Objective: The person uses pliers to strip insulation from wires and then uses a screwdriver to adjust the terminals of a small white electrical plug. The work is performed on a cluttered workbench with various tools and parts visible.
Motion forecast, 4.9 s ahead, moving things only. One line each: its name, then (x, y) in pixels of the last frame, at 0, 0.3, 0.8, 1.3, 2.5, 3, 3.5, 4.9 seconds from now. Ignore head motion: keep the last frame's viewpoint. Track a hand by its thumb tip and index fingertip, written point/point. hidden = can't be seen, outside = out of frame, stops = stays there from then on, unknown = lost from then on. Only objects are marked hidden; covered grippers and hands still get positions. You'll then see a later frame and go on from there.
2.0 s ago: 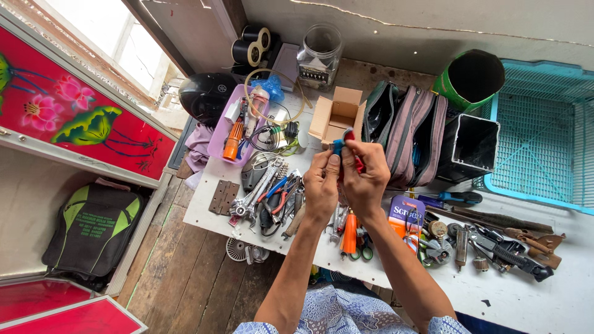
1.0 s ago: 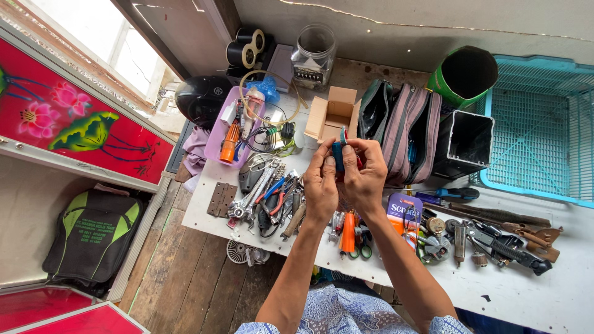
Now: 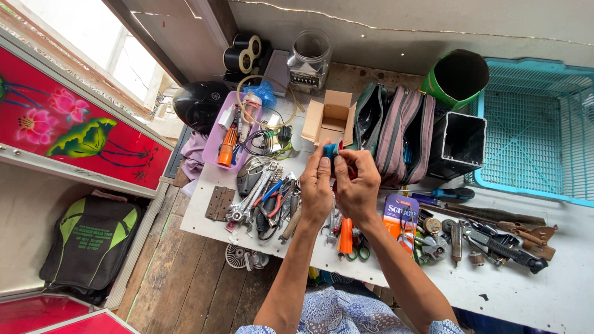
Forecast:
red cloth rag: (348, 165) (348, 165) (350, 178) (364, 168) (412, 176) (410, 182) (405, 183) (288, 179)
small blue plug adapter: (329, 150) (330, 150) (336, 156) (346, 157) (416, 145) (423, 132) (419, 134) hidden
left hand: (325, 158)/(329, 141) (326, 158)/(328, 140) (332, 162)/(333, 142) (343, 160)/(342, 145) (414, 152)/(408, 136) (418, 140)/(415, 130) (417, 137)/(417, 127) (266, 163)/(260, 155)
right hand: (338, 157)/(340, 154) (340, 157)/(343, 154) (345, 151)/(345, 144) (358, 156)/(360, 146) (424, 154)/(425, 155) (428, 141)/(428, 139) (421, 140)/(420, 135) (287, 151)/(284, 157)

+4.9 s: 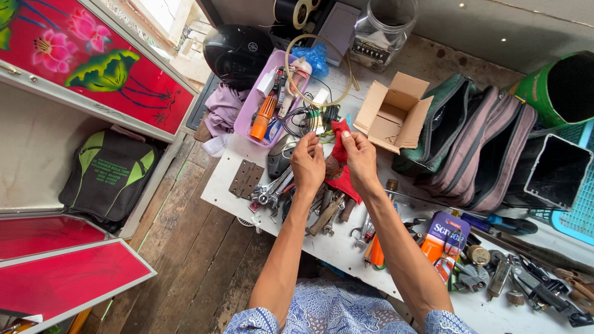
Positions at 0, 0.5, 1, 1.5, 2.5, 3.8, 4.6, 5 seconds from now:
red cloth rag: (341, 167) (339, 165) (350, 161) (342, 159) (449, 164) (433, 193) (433, 192) (425, 173)
coiled black cable: (298, 122) (298, 122) (303, 124) (322, 128) (392, 156) (399, 168) (399, 167) (391, 164)
left hand: (319, 144)/(313, 133) (297, 131)/(284, 120) (296, 127)/(285, 116) (318, 125)/(314, 117) (409, 171)/(407, 164) (398, 175)/(407, 169) (397, 174)/(406, 168) (389, 170)/(400, 165)
right hand: (346, 135)/(340, 141) (332, 128)/(329, 127) (314, 131)/(319, 128) (339, 134)/(339, 132) (426, 182)/(438, 165) (451, 180)/(458, 164) (451, 175)/(455, 161) (439, 180)/(443, 165)

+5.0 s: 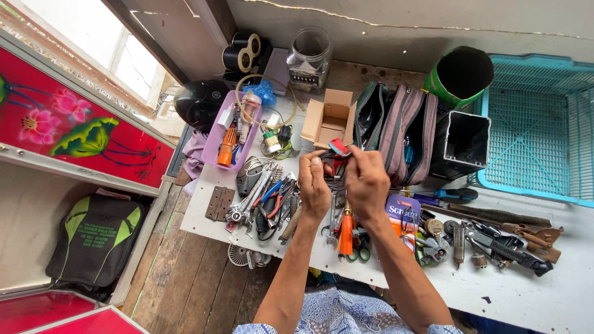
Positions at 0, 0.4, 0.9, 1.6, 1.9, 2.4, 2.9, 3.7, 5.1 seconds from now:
red cloth rag: (340, 154) (336, 158) (339, 169) (332, 167) (339, 173) (323, 159) (332, 165) (329, 162) (350, 172)
coiled black cable: (330, 161) (325, 156) (321, 155) (324, 148) (322, 153) (331, 150) (325, 154) (312, 153) (328, 151)
left hand: (316, 158)/(325, 154) (308, 154)/(319, 152) (301, 153)/(312, 151) (304, 155)/(313, 149) (304, 155)/(313, 148) (304, 157)/(324, 155) (313, 158)/(324, 163) (293, 153)/(304, 155) (306, 148)/(319, 148)
right hand: (351, 157)/(351, 145) (342, 167)/(341, 156) (349, 160)/(349, 153) (326, 178)/(327, 169) (343, 168)/(344, 163) (319, 166)/(321, 157) (334, 155)/(336, 147) (328, 168)/(329, 158) (363, 167)/(361, 166)

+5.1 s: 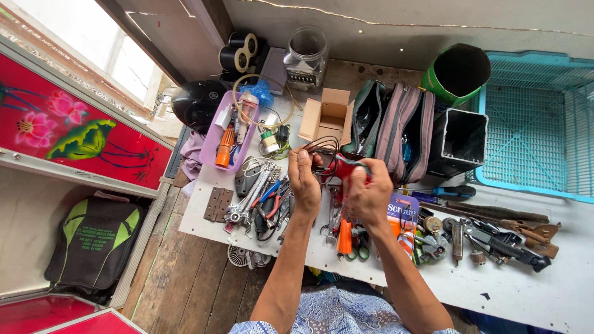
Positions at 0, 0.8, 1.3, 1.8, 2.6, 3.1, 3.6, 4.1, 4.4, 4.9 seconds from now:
red cloth rag: (345, 173) (424, 161) (413, 176) (410, 170) (346, 180) (287, 185) (281, 192) (277, 188) (275, 173) (312, 182)
coiled black cable: (323, 153) (421, 132) (421, 120) (416, 123) hidden hidden hidden hidden hidden hidden
green, cream and white plug adapter: (269, 142) (269, 142) (269, 142) (269, 142) (269, 142) (269, 142) (265, 150) (268, 151) (266, 152) (297, 161)
left hand: (301, 151)/(314, 150) (412, 137)/(416, 124) (415, 125)/(416, 113) (417, 126)/(411, 117) (333, 142)/(334, 144) (262, 157)/(255, 153) (265, 151)/(250, 144) (266, 151)/(253, 145) (265, 153)/(250, 142) (298, 168)/(284, 144)
right hand: (358, 168)/(356, 167) (425, 150)/(423, 145) (430, 132)/(429, 129) (430, 130)/(429, 127) (338, 142)/(339, 156) (283, 148)/(280, 156) (270, 148)/(271, 155) (268, 144)/(272, 147) (274, 140)/(274, 146) (305, 148)/(305, 148)

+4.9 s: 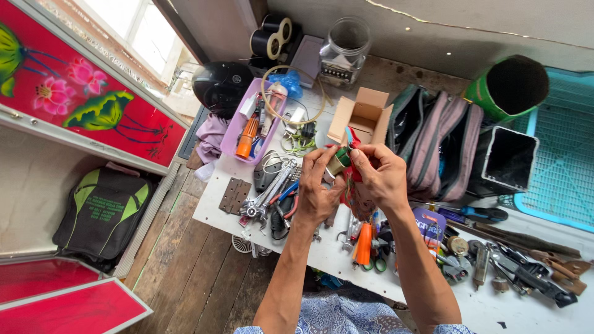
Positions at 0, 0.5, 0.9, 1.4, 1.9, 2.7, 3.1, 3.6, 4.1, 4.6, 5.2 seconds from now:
red cloth rag: (357, 190) (383, 202) (377, 203) (378, 202) (386, 206) (383, 163) (381, 178) (366, 170) (370, 172) (377, 166) (380, 165)
green, cream and white plug adapter: (338, 162) (357, 172) (354, 173) (354, 172) (356, 180) (341, 184) (348, 176) (342, 180) (344, 177) (348, 166) (350, 159)
left hand: (346, 175)/(334, 147) (361, 191)/(359, 159) (356, 193)/(354, 161) (355, 194)/(354, 162) (356, 202)/(361, 170) (363, 193)/(348, 165) (358, 195)/(348, 165) (363, 193)/(342, 164) (361, 192)/(342, 162) (360, 186)/(342, 157) (353, 179)/(342, 153)
right hand: (355, 152)/(353, 151) (379, 163)/(384, 171) (377, 164)/(381, 171) (383, 159)/(377, 168) (374, 163)/(378, 170) (360, 185)/(365, 177) (371, 170)/(376, 168) (361, 178)/(366, 174) (365, 178)/(371, 171) (372, 170)/(376, 166) (375, 165)/(382, 162)

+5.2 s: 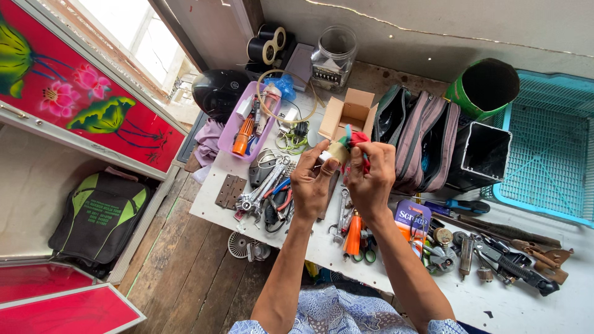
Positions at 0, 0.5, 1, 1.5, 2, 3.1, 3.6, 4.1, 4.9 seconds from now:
red cloth rag: (358, 150) (351, 152) (359, 149) (380, 151) (403, 150) (400, 152) (417, 145) (411, 148) (411, 148)
green, cream and white plug adapter: (336, 152) (335, 149) (343, 149) (365, 151) (383, 154) (392, 144) (395, 142) (396, 141) (387, 144)
left hand: (335, 163)/(326, 142) (334, 161)/(328, 142) (342, 157)/(337, 139) (357, 157)/(357, 146) (372, 151)/(381, 149) (369, 141)/(389, 138) (387, 145)/(396, 145) (388, 144)/(400, 151) (390, 144)/(401, 145)
right hand: (354, 151)/(360, 148) (343, 159)/(351, 153) (355, 157)/(361, 151) (377, 160)/(382, 153) (396, 161)/(403, 155) (394, 159)/(399, 153) (410, 152)/(415, 146) (403, 154)/(409, 148) (403, 154)/(409, 148)

